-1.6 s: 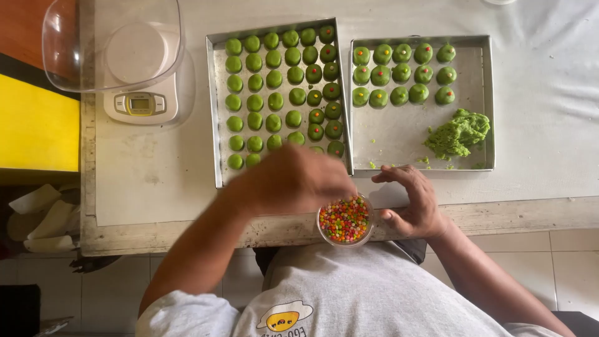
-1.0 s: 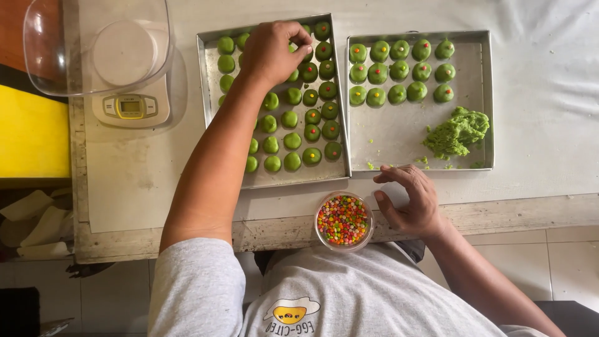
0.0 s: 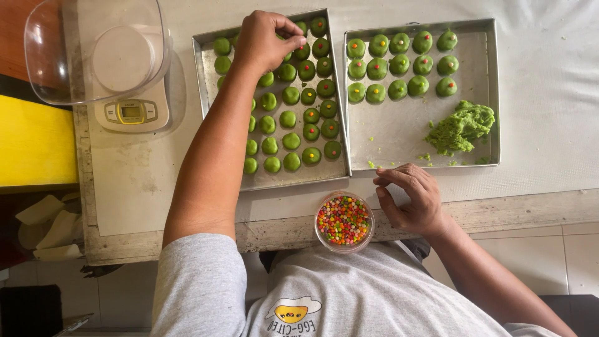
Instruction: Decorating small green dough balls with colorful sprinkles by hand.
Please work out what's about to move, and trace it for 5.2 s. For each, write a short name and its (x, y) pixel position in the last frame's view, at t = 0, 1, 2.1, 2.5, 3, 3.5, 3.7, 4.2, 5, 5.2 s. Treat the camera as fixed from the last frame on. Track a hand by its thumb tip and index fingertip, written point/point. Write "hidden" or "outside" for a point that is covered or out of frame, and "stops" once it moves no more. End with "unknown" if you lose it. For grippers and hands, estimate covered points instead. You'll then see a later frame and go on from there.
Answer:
left hand: (305, 40)/(300, 38) (298, 25)/(302, 22) (288, 42)/(300, 44) (287, 55)/(300, 50) (289, 54)/(303, 49) (305, 51)/(309, 46) (304, 52)/(305, 49) (303, 48)/(301, 48) (295, 41)/(299, 34) (302, 32)/(302, 28)

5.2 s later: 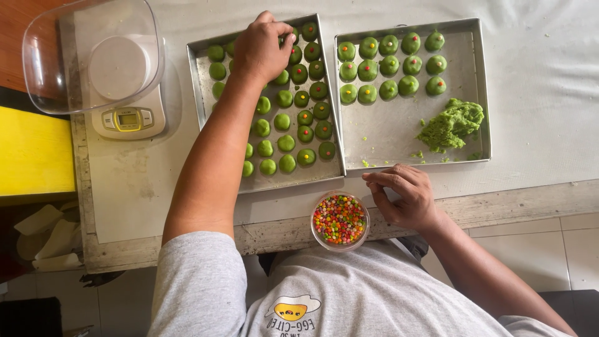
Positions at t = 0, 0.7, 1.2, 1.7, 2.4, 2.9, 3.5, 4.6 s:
yellow-green sprinkle: hidden hidden hidden hidden hidden hidden (281, 62) (269, 32)
left hand: (292, 36)/(292, 32) (289, 31)/(285, 35) (288, 31)/(286, 36) (356, 155)/(365, 146) (347, 222)/(342, 234) (347, 221)/(344, 229) (280, 65)/(279, 67) (267, 31)/(266, 33)

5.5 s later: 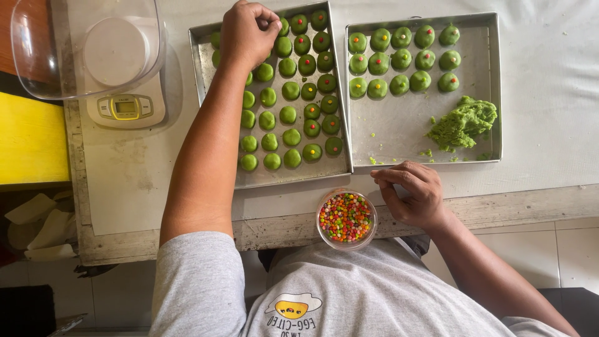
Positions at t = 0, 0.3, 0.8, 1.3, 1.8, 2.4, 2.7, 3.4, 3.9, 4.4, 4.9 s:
left hand: (277, 22)/(276, 26) (276, 12)/(276, 20) (348, 221)/(346, 232) (356, 221)/(352, 234) (322, 183)/(319, 197) (284, 47)/(283, 51) (283, 45)/(281, 51) (335, 102)/(332, 95) (347, 244)/(340, 246) (355, 220)/(349, 227) (343, 233)/(348, 224)
right hand: (384, 176)/(373, 176) (383, 176)/(374, 176) (381, 179)/(372, 178) (393, 184)/(385, 188) (394, 183)/(385, 185) (390, 179)/(380, 180) (391, 179)/(380, 180) (392, 181)/(380, 181) (388, 179)/(379, 182) stops

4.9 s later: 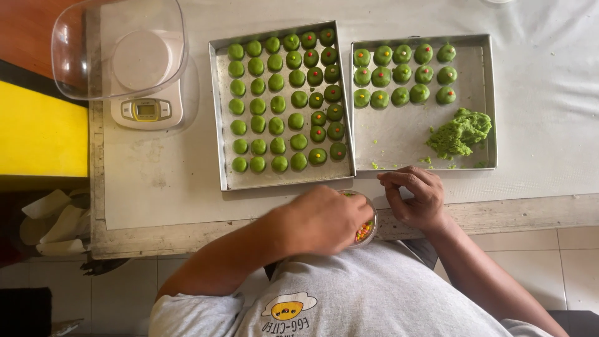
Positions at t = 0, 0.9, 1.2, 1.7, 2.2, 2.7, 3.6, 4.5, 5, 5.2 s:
orange-pink sprinkle: hidden hidden hidden hidden hidden hidden hidden hidden (307, 116) (297, 92)
left hand: (345, 229)/(350, 221) (295, 71)/(294, 73) (294, 75)/(294, 76) (336, 151)/(342, 139) (356, 242)/(350, 246) (360, 230)/(356, 239) (360, 226)/(352, 235) (347, 192)/(353, 206) (301, 120)/(304, 116) (292, 96)/(294, 91)

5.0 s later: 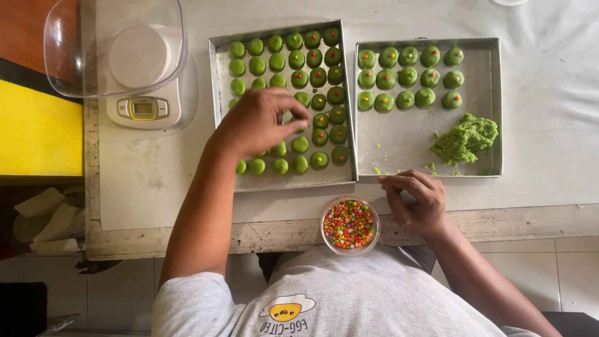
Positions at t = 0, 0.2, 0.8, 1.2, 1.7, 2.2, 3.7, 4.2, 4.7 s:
orange-pink sprinkle: (308, 121) (298, 95) (304, 96) (303, 99) (301, 101) hidden hidden hidden hidden
left hand: (302, 124)/(305, 121) (293, 98)/(295, 94) (302, 97)/(301, 95) (301, 102)/(302, 98) (295, 107)/(300, 104) (309, 86)/(310, 83) (299, 92)/(304, 88) (295, 88)/(302, 97) (300, 100)/(297, 103)

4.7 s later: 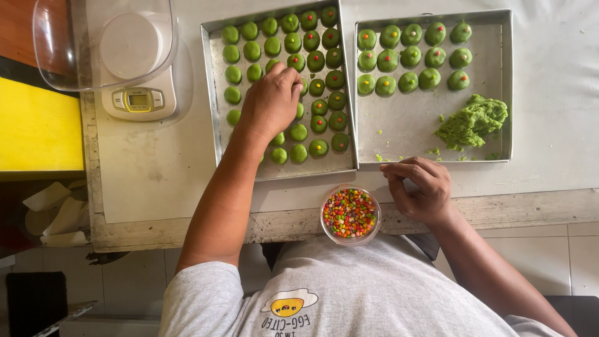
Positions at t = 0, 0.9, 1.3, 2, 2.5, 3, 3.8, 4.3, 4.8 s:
yellow sprinkle: hidden hidden hidden hidden hidden hidden hidden (308, 180) (290, 133)
left hand: (297, 86)/(294, 89) (308, 165)/(307, 161) (269, 177)/(266, 176) (199, 132)/(196, 133) stops
right hand: (392, 168)/(383, 170) (347, 220)/(348, 221) (366, 224)/(357, 217) (343, 213)/(339, 216) (297, 110)/(295, 104) (292, 120)/(291, 117) (356, 222)/(353, 217) (317, 186)/(324, 189) (296, 135)/(297, 131)

